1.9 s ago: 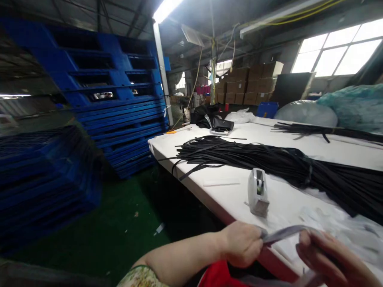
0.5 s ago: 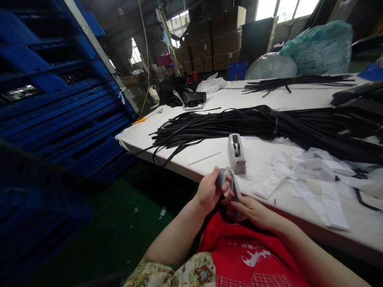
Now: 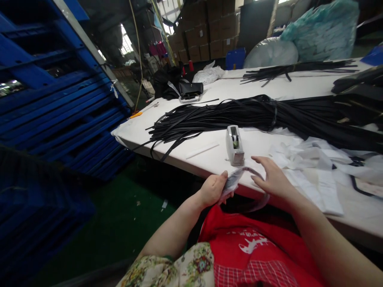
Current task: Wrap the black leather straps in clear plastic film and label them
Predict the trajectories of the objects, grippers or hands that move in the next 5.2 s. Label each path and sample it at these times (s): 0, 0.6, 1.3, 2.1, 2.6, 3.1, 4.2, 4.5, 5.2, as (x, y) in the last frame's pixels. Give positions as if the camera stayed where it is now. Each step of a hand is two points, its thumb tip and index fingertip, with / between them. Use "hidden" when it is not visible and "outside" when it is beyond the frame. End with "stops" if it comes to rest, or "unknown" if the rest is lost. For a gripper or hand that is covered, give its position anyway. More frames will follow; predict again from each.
black strap in clear plastic sleeve: (233, 182) (218, 168) (202, 158) (219, 165) (221, 194) (226, 185) (237, 188) (249, 216) (250, 226)
left hand: (228, 171)/(232, 196) (227, 172)/(223, 178) (190, 146)/(200, 154) (232, 172)/(223, 170) (227, 190)/(214, 203) (222, 168)/(231, 187) (224, 176)/(231, 182) (248, 196)/(252, 197) (254, 207)/(257, 213)
right hand: (249, 175)/(247, 162) (253, 185)/(242, 192) (239, 187)/(234, 179) (237, 174)/(234, 183) (241, 205)/(239, 206) (234, 181)/(229, 198) (236, 190)/(242, 199) (251, 210)/(248, 210) (254, 220)/(256, 221)

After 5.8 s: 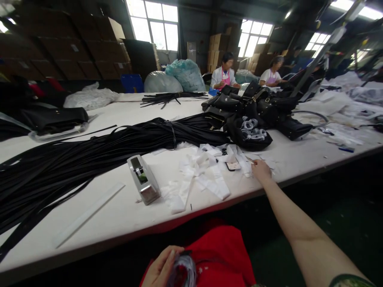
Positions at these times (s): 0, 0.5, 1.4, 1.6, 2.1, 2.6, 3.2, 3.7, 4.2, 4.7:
black strap in clear plastic sleeve: (183, 271) (182, 277) (177, 285) outside outside outside outside outside outside outside
small white label strip: (251, 161) (254, 157) hidden hidden hidden (177, 275) (175, 286) outside hidden hidden
left hand: (174, 250)/(182, 254) (176, 250)/(184, 254) (168, 251)/(184, 252) (167, 252)/(182, 253) (173, 272)/(182, 263) (173, 272)/(179, 279) (176, 283)/(174, 276) (166, 283)/(173, 264) (164, 283)/outside (165, 258)/(178, 276)
right hand: (249, 165)/(251, 164) (256, 160)/(257, 160) (187, 277)/(196, 278) (181, 276)/(192, 278) (170, 268)/(178, 269) (170, 259)/(178, 266) (172, 267)/(175, 277) outside outside outside/(169, 273)

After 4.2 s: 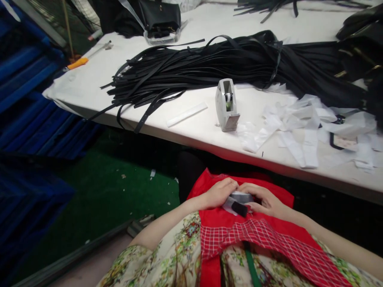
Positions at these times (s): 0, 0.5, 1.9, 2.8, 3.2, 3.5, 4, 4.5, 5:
black strap in clear plastic sleeve: (238, 203) (244, 189) (243, 190) (238, 182) (239, 182) (239, 185) (242, 189) (243, 186) (246, 188)
left hand: (238, 182)/(239, 191) (241, 169)/(241, 185) (245, 175)/(243, 184) (238, 167)/(235, 173) (241, 168)/(239, 181) (245, 173)/(239, 181) (249, 180)/(240, 184) (254, 193)/(243, 187) (254, 199)/(250, 169)
right hand: (247, 201)/(240, 199) (250, 195)/(245, 179) (248, 192)/(251, 195) (253, 199)/(246, 199) (252, 193)/(242, 192) (253, 193)/(245, 193) (253, 197)/(248, 196) (249, 183)/(253, 187) (249, 191)/(245, 183)

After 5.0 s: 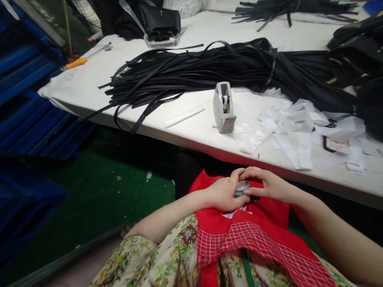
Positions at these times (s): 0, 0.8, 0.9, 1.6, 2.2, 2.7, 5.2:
black strap in clear plastic sleeve: (242, 190) (235, 193) (234, 191) (226, 170) (221, 165) (221, 154) hidden
small white label strip: (243, 185) (239, 181) (238, 182) (225, 171) (219, 165) (220, 158) hidden
left hand: (249, 200)/(245, 171) (246, 188)/(244, 198) (244, 186)/(243, 192) (224, 174)/(228, 169) (219, 169)/(220, 165) (223, 161)/(223, 159) unknown
right hand: (244, 192)/(241, 185) (243, 180)/(240, 184) (244, 181)/(238, 183) (240, 113)/(237, 115) (229, 122)/(230, 129) (224, 161)/(226, 169) (336, 125)/(330, 130)

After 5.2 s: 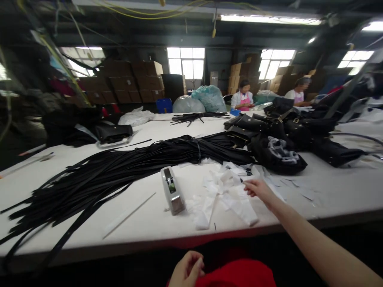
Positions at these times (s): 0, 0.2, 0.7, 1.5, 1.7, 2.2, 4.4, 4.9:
long clear plastic sleeve: hidden hidden (206, 213) (207, 212) (203, 213) (201, 210) outside outside
right hand: (244, 180)/(245, 183) (227, 193)/(228, 196) (246, 204)/(248, 199) (251, 215)/(250, 208) (250, 214)/(248, 208) (217, 227)/(216, 229) (174, 227)/(169, 237) outside

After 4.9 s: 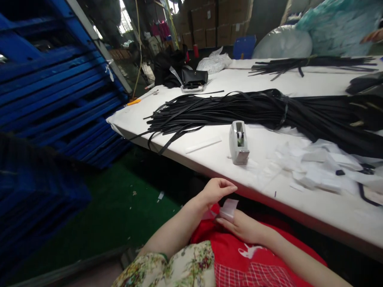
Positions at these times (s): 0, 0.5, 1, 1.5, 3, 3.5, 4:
long clear plastic sleeve: (227, 210) (226, 207) (224, 200) (223, 198) hidden (205, 181) (250, 190)
bare black leather strap: hidden hidden hidden hidden hidden (268, 91) (257, 167)
left hand: (240, 188)/(237, 190) (231, 193)/(226, 205) (233, 184)/(229, 188) (234, 184)/(224, 188) unknown
right hand: (218, 219)/(219, 226) (216, 220)/(212, 223) (216, 222)/(213, 228) (216, 217)/(216, 218) (242, 128)/(243, 126) (271, 95)/(264, 103) (305, 171)/(298, 174)

